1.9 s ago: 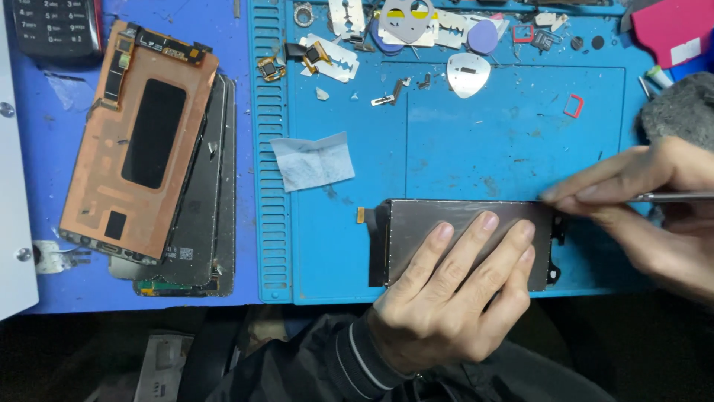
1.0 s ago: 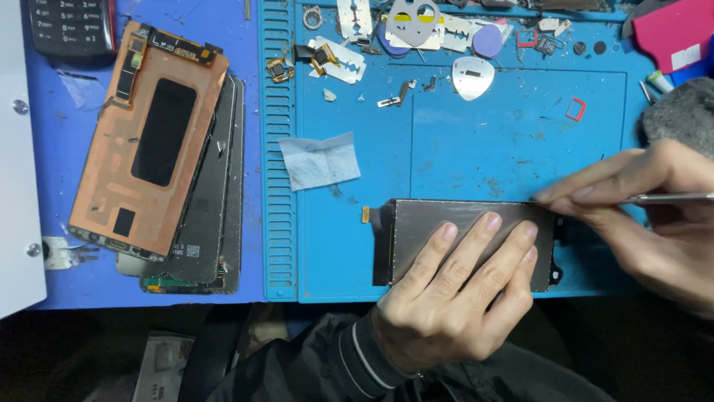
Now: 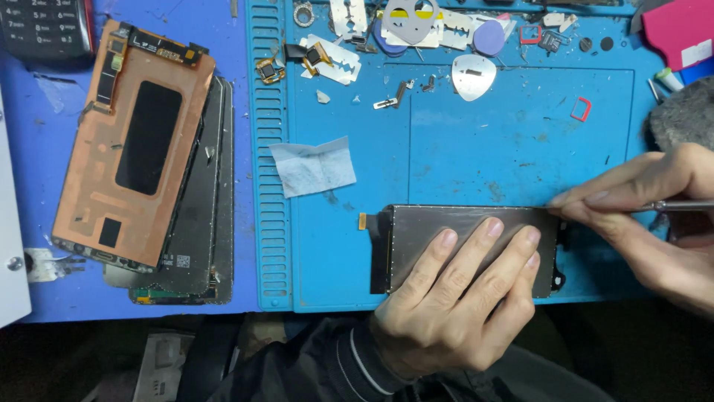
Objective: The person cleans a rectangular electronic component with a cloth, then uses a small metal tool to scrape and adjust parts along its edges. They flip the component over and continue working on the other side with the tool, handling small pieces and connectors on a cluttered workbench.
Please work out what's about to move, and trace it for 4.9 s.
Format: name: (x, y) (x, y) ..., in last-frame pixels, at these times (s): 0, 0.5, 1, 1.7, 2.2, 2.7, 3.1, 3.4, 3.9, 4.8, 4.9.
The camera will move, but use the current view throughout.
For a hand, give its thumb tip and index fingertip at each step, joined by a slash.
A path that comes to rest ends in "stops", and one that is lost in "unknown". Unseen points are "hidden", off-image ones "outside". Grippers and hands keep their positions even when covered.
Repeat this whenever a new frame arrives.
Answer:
silver metal spudger: (656, 205) (684, 198) (656, 207) (654, 204) (650, 196) (630, 188) (650, 206) (641, 206) (622, 213) (627, 209) (632, 206)
left hand: (533, 275)/(529, 264) (535, 272)/(528, 264) (533, 276)/(530, 264) (535, 281)/(535, 263) (537, 276)/(534, 263) (541, 270)/(534, 263) (535, 277)/(535, 263) (535, 273)/(533, 263) (537, 278)/(538, 262) (545, 278)/(537, 262) (540, 289)/(541, 258)
right hand: (566, 205)/(595, 203) (618, 205)/(580, 198) (569, 205)/(603, 206) (565, 208)/(604, 203) (568, 202)/(603, 191) (552, 199)/(584, 196) (566, 210)/(602, 202) (560, 207)/(596, 206) (551, 214)/(578, 209) (542, 200)/(581, 211) (537, 205)/(571, 209)

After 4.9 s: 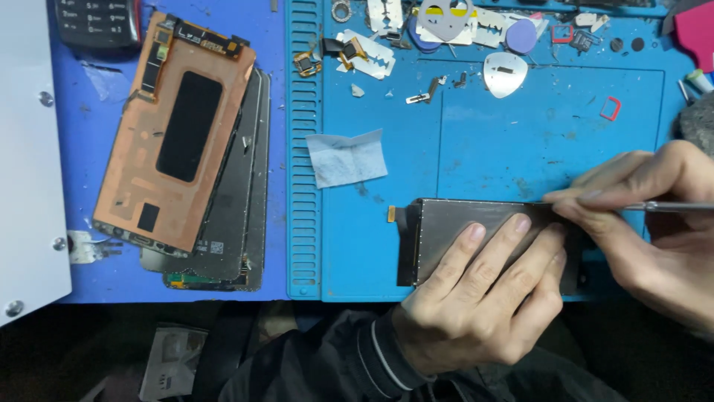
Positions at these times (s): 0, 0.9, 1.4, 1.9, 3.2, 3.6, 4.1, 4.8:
rectangular phone display panel: (498, 246) (493, 243) (511, 248) (515, 244) (540, 235) (569, 245) stops
silver metal spudger: (647, 207) (562, 192) (636, 205) (592, 192) outside (639, 168) (625, 177) (625, 177)
left hand: (557, 286)/(557, 257) (547, 285)/(555, 269) (568, 300)/(578, 259) (566, 293)/(571, 281) (592, 297)/(596, 293) (499, 285)/(459, 208) (480, 261)/(446, 200) (486, 256)/(450, 178)
right hand: (552, 205)/(586, 209) (487, 196)/(509, 198) (556, 199)/(593, 204) (517, 198)/(534, 202) (678, 205)/(660, 193) (681, 210)/(688, 173) (558, 241)/(570, 208) (689, 188)/outside

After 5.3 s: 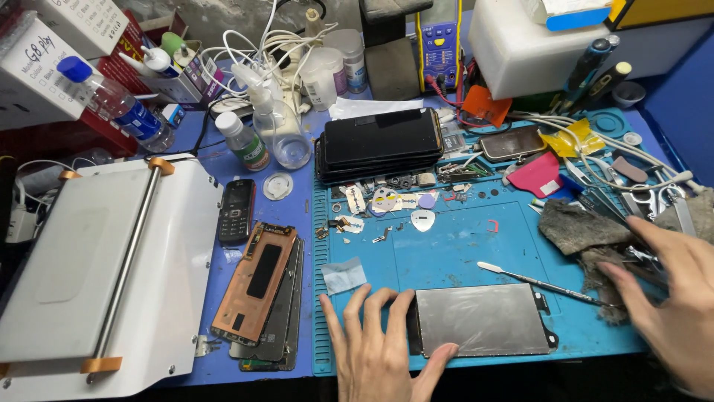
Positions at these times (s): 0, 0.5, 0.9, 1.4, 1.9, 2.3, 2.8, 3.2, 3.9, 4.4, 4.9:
rectangular phone display panel: (482, 320) (482, 320) (480, 322) (485, 319) (494, 322) (485, 330) (486, 346) (503, 380) (444, 369) (442, 369) (436, 368)
left hand: (456, 342)/(410, 298) (451, 340)/(419, 299) (454, 338)/(425, 298) (465, 346)/(459, 316) (567, 375)/(528, 305) (578, 379)/(543, 287) (611, 393)/(559, 316) outside (450, 398)/(459, 386) (432, 386)/(448, 368) (426, 372)/(445, 347)
right hand: (611, 265)/(632, 215) (642, 274)/(652, 244) (643, 273)/(646, 257) (651, 273)/(659, 259) (663, 275)/(681, 260) (647, 248)/(646, 233) (633, 240)/(604, 217) (604, 231)/(607, 213) (604, 224)/(621, 213) (636, 230)/(651, 212) (661, 213)/(653, 192)

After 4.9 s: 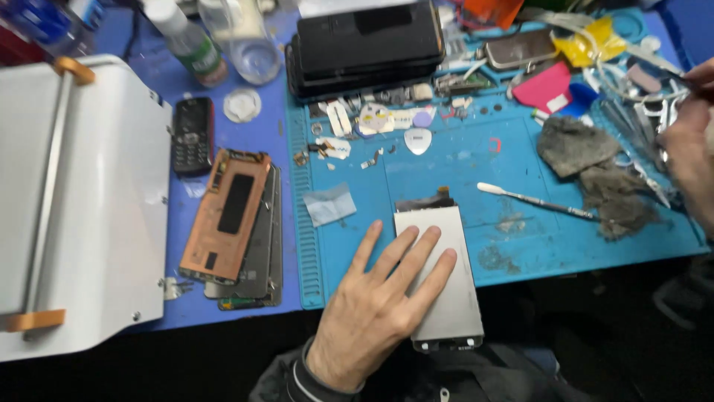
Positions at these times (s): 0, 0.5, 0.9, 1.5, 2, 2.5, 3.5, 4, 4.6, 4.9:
black tweezers: (681, 76) (475, 199) (471, 208) (462, 202) (469, 211) (469, 232) (562, 212) (548, 201) (530, 219) (529, 220)
left hand: (430, 280)/(450, 255) (427, 269)/(445, 255) (428, 262)/(443, 251) (432, 261)/(445, 250) (431, 261)/(445, 251) (433, 259)/(447, 246) (426, 258)/(446, 226) (436, 269)/(454, 248) (447, 258)/(453, 249) (444, 258)/(451, 249)
right hand: (682, 110)/(682, 85) (452, 206)/(450, 172) (453, 205)/(447, 199) (433, 206)/(438, 192) (454, 206)/(431, 190) (452, 224)/(429, 213) (536, 208)/(509, 209) (514, 209)/(533, 197) (497, 230)/(516, 220) (495, 234)/(511, 224)

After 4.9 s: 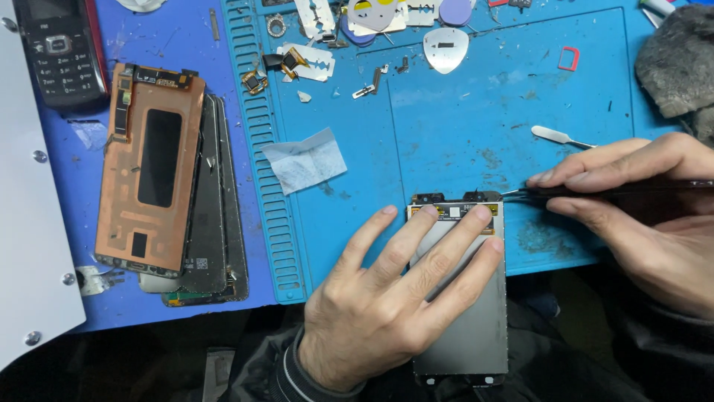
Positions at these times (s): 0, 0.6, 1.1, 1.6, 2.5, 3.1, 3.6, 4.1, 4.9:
black tweezers: (614, 190) (616, 199) (621, 169) (611, 160) (617, 187) (620, 169) (615, 171) (614, 165) (635, 258)
left hand: (481, 256)/(494, 244) (479, 267)/(493, 252) (477, 270)/(495, 255) stops
right hand: (549, 202)/(582, 193) (544, 195)/(576, 204) (567, 178)/(616, 145) (545, 183)/(604, 145) (531, 187)/(602, 185) (569, 168)/(618, 150) (540, 185)/(600, 161) (544, 165)/(612, 144) (547, 214)/(554, 192)

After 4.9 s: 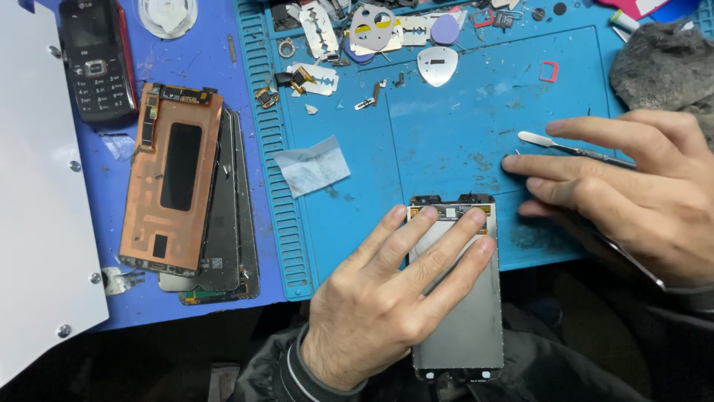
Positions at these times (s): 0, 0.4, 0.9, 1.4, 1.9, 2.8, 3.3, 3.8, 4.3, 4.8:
rectangular phone display panel: (455, 287) (455, 290) (450, 283) (441, 276) (442, 272) (443, 275) stops
black tweezers: (614, 243) (658, 164) (614, 189) (588, 183) (586, 182) (582, 172) (577, 181) (585, 182) (582, 187) (587, 184)
left hand: (465, 263)/(489, 246) (463, 263)/(487, 245) (464, 258)/(483, 241) (465, 248)/(475, 233) (464, 249)/(474, 231) (459, 252)/(475, 235) stops
right hand: (532, 206)/(538, 186) (601, 182)/(591, 189) (549, 190)/(558, 173) (533, 189)/(553, 177) (535, 184)/(548, 182) (528, 184)/(554, 171) (522, 187)/(549, 177) (521, 191)/(550, 182) (522, 195)/(549, 188) (529, 186)/(559, 180)

